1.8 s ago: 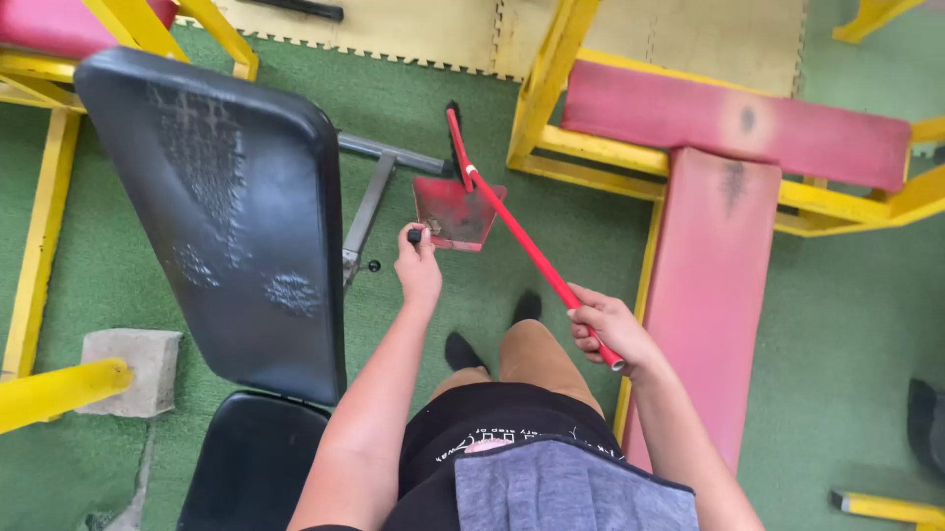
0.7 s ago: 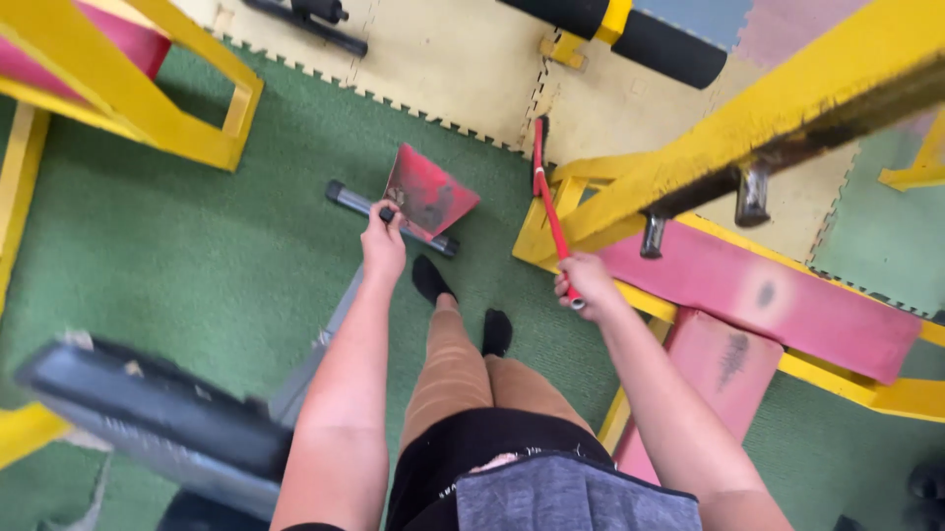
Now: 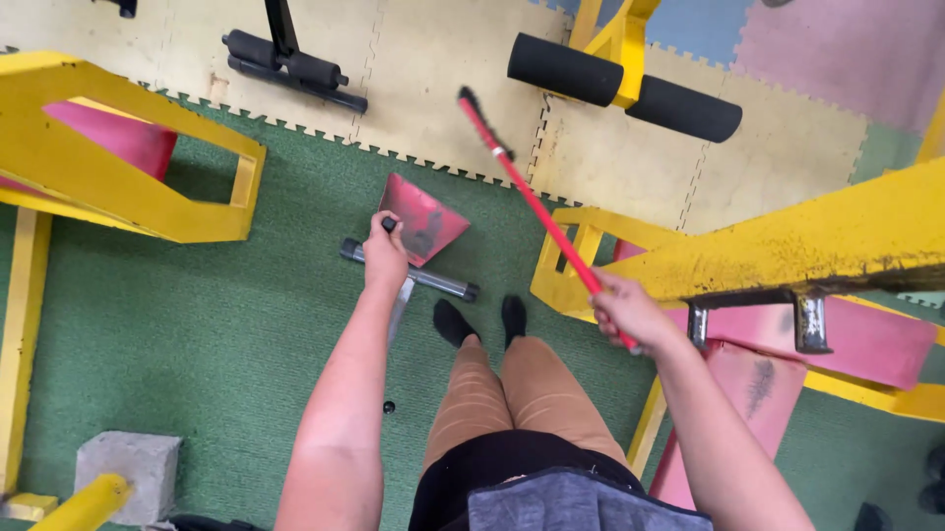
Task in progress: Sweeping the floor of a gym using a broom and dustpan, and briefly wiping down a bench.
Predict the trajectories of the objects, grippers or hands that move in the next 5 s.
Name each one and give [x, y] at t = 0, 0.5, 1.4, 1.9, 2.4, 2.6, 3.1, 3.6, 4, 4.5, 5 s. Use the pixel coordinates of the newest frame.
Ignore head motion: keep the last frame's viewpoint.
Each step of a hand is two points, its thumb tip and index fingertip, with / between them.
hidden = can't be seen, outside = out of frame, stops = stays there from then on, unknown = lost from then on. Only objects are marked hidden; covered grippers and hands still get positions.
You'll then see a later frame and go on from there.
red broom with black bristles: [534, 204] [435, 166] outside outside outside outside outside outside outside outside outside
red long-handled dustpan: [419, 221] [412, 158] outside outside outside outside outside outside outside outside outside
left hand: [398, 225]/[392, 217] [392, 174]/[386, 168] [391, 34]/[384, 25] outside outside outside outside outside outside outside outside
right hand: [592, 300]/[583, 267] [496, 243]/[491, 216] [565, 21]/[558, 26] [501, 27]/[500, 33] outside outside outside outside outside outside outside

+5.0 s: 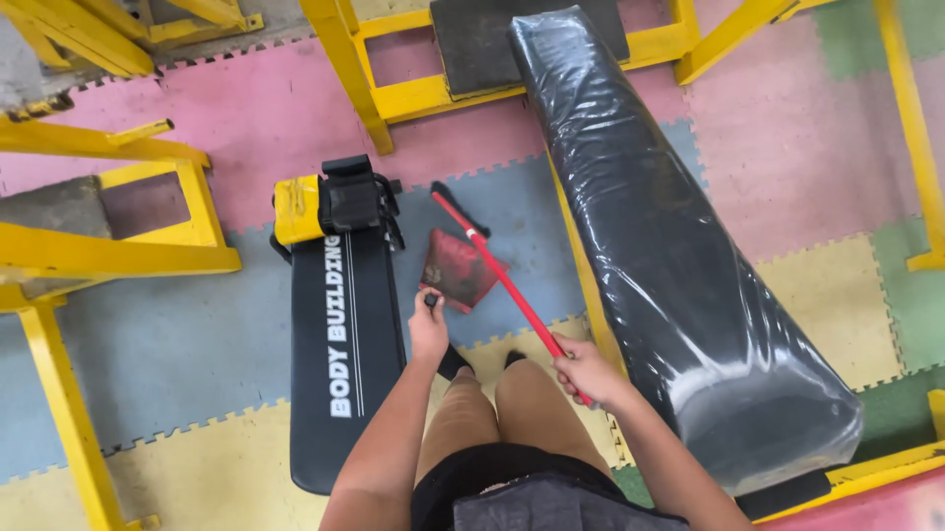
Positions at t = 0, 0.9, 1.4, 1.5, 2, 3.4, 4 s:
red broom with black bristles: [505, 280] [504, 179] [499, 144] [495, 145] [585, 53] outside outside
red long-handled dustpan: [458, 271] [456, 160] [462, 145] [453, 136] [468, 71] outside outside
left hand: [440, 300]/[434, 293] [452, 182]/[446, 176] [449, 161]/[443, 158] [443, 160]/[436, 156] [431, 105]/[423, 104] outside outside
right hand: [554, 362]/[548, 331] [563, 229]/[546, 214] [558, 190]/[545, 178] [573, 179]/[554, 171] [700, 94]/[664, 86] outside outside

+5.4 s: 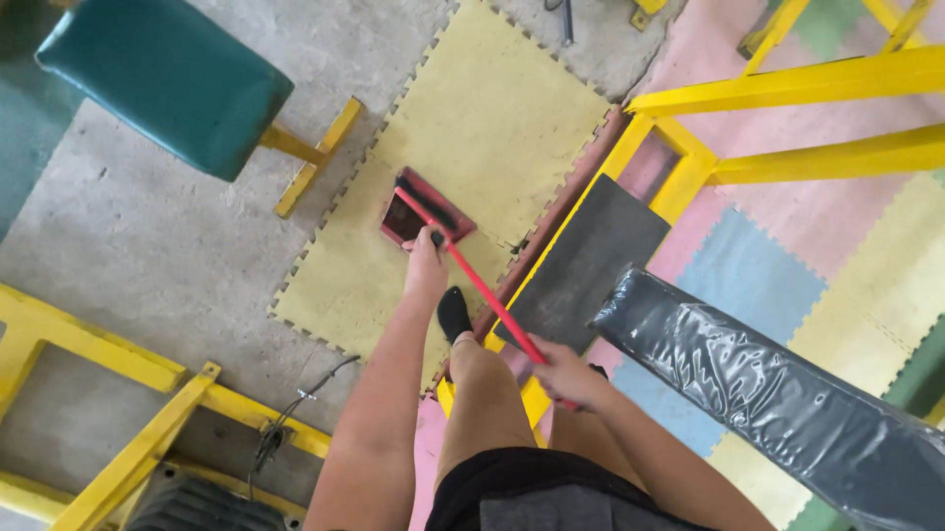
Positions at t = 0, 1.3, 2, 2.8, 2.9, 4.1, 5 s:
red broom with black bristles: [475, 280] [587, 65] [519, 110] [499, 19] [499, 59] [428, 269] [414, 330]
red long-handled dustpan: [422, 215] [418, 155] [418, 115] [427, 122] [427, 124] [408, 334] [419, 384]
left hand: [441, 249]/[439, 231] [405, 206]/[399, 199] [430, 154]/[419, 151] [445, 165]/[436, 166] [447, 164]/[441, 167] [441, 327]/[438, 334] [450, 390]/[451, 396]
right hand: [532, 369]/[521, 332] [632, 134]/[634, 135] [648, 112]/[612, 114] [567, 63]/[566, 65] [564, 100]/[565, 102] [512, 210]/[479, 214] [485, 277]/[453, 283]

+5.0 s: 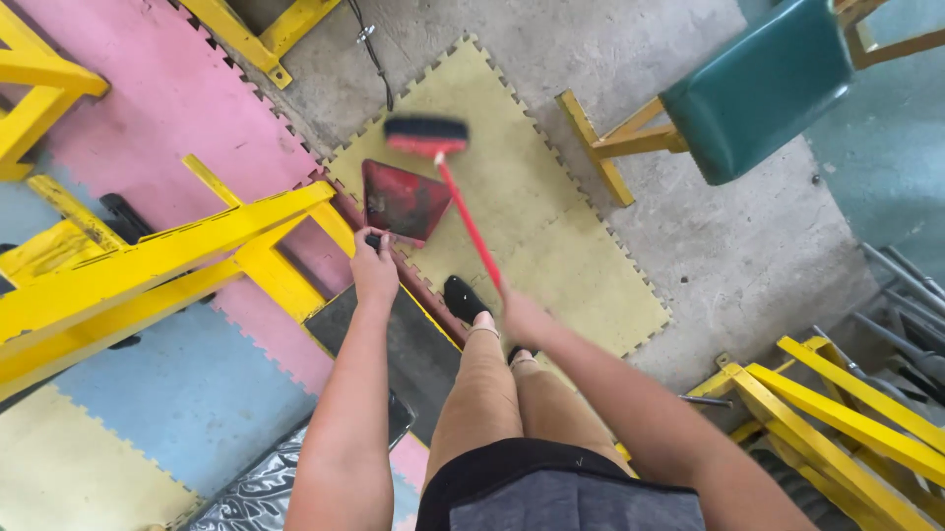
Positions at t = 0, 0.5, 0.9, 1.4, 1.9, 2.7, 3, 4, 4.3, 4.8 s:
red broom with black bristles: [467, 220] [535, 178] [467, 272] [655, 340] [805, 429] [902, 446] [839, 374] [826, 395] [814, 420] [875, 373]
red long-handled dustpan: [402, 204] [409, 211] [413, 219] [535, 255] [685, 299] [848, 295] [866, 288] [851, 308] [852, 307] [848, 292]
left hand: [386, 236]/[377, 234] [399, 241]/[387, 234] [412, 252]/[402, 250] [481, 298]/[472, 293] [631, 311]/[623, 304] [821, 281]/[819, 270] [845, 280]/[847, 275] [833, 299]/[836, 293] [831, 300]/[834, 295] [842, 257]/[844, 249]
right hand: [507, 310]/[502, 274] [573, 265]/[565, 234] [525, 354]/[520, 332] [690, 449]/[673, 419] [809, 498]/[801, 499] [876, 497]/[858, 481] [797, 392]/[793, 386] [792, 464]/[780, 448] [776, 427]/[770, 418] [844, 441]/[830, 422]

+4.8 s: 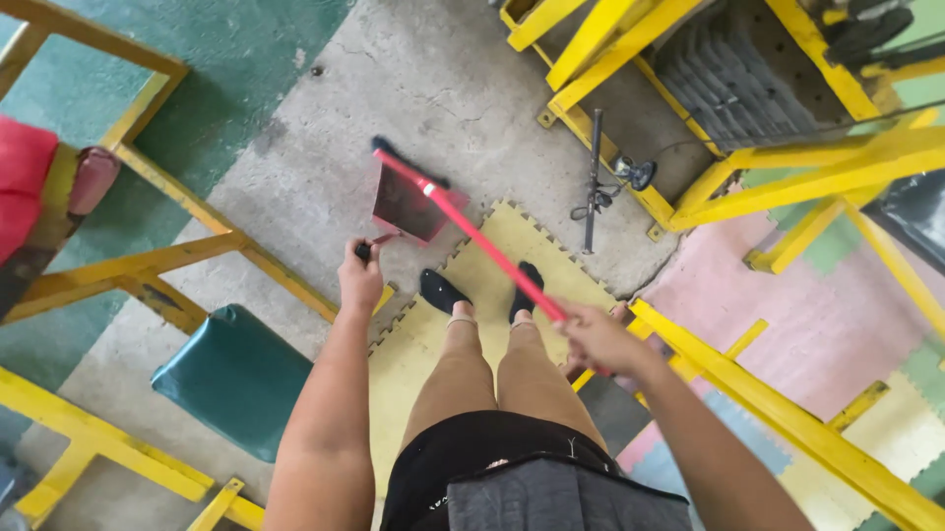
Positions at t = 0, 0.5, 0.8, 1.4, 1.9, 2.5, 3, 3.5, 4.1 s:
red broom with black bristles: [487, 246] [429, 192] [381, 253] [326, 5] [356, 160] [208, 79] [309, 220] [302, 146] [391, 197]
red long-handled dustpan: [413, 207] [345, 214] [326, 227] [315, 211] [310, 207] [301, 242] [305, 261] [314, 256] [320, 230]
left hand: [375, 246]/[366, 243] [339, 256]/[333, 252] [319, 263]/[312, 263] [329, 271]/[323, 274] [335, 243]/[332, 247] [335, 294]/[335, 298] [327, 294]/[326, 300] [335, 296]/[332, 299] [331, 285]/[331, 288]
right hand: [560, 325]/[548, 299] [463, 262]/[459, 254] [452, 312]/[445, 290] [387, 35]/[390, 40] [460, 151]/[434, 139] [279, 93]/[281, 92] [390, 170]/[370, 172] [378, 166]/[378, 160] [494, 209]/[475, 207]

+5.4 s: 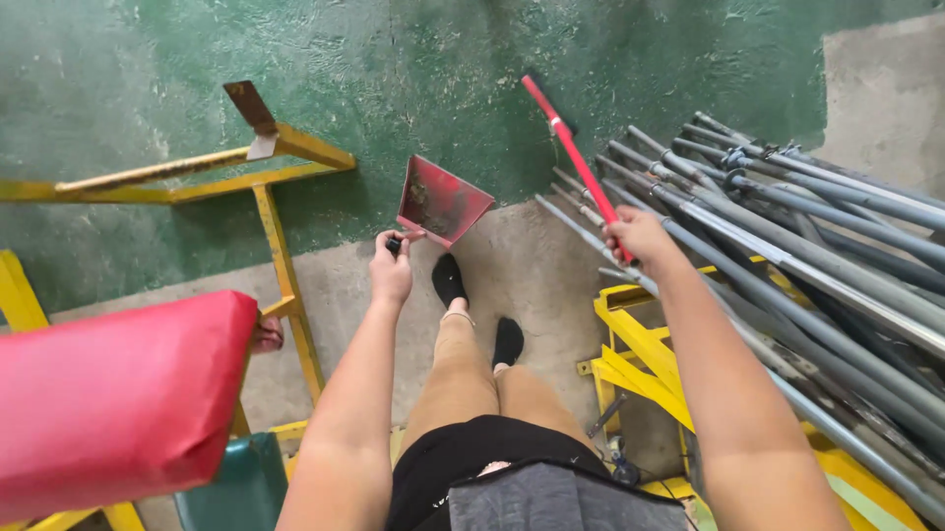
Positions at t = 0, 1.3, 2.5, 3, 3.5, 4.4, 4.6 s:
red broom with black bristles: [577, 159] [614, 126] [531, 117] [527, 35] [426, 193] [342, 304] [350, 326]
red long-handled dustpan: [440, 202] [487, 112] [457, 109] [416, 156] [362, 239] [323, 325] [325, 331]
left hand: [404, 241]/[397, 237] [474, 154]/[470, 145] [454, 149]/[445, 145] [412, 229]/[402, 228] [380, 271]/[370, 271] [332, 369]/[326, 372] [326, 365]/[319, 368]
right hand: [606, 229]/[606, 229] [611, 195]/[608, 194] [592, 183]/[578, 159] [629, 55]/[603, 42] [497, 243]/[483, 219] [405, 327]/[395, 308] [425, 322]/[408, 309]

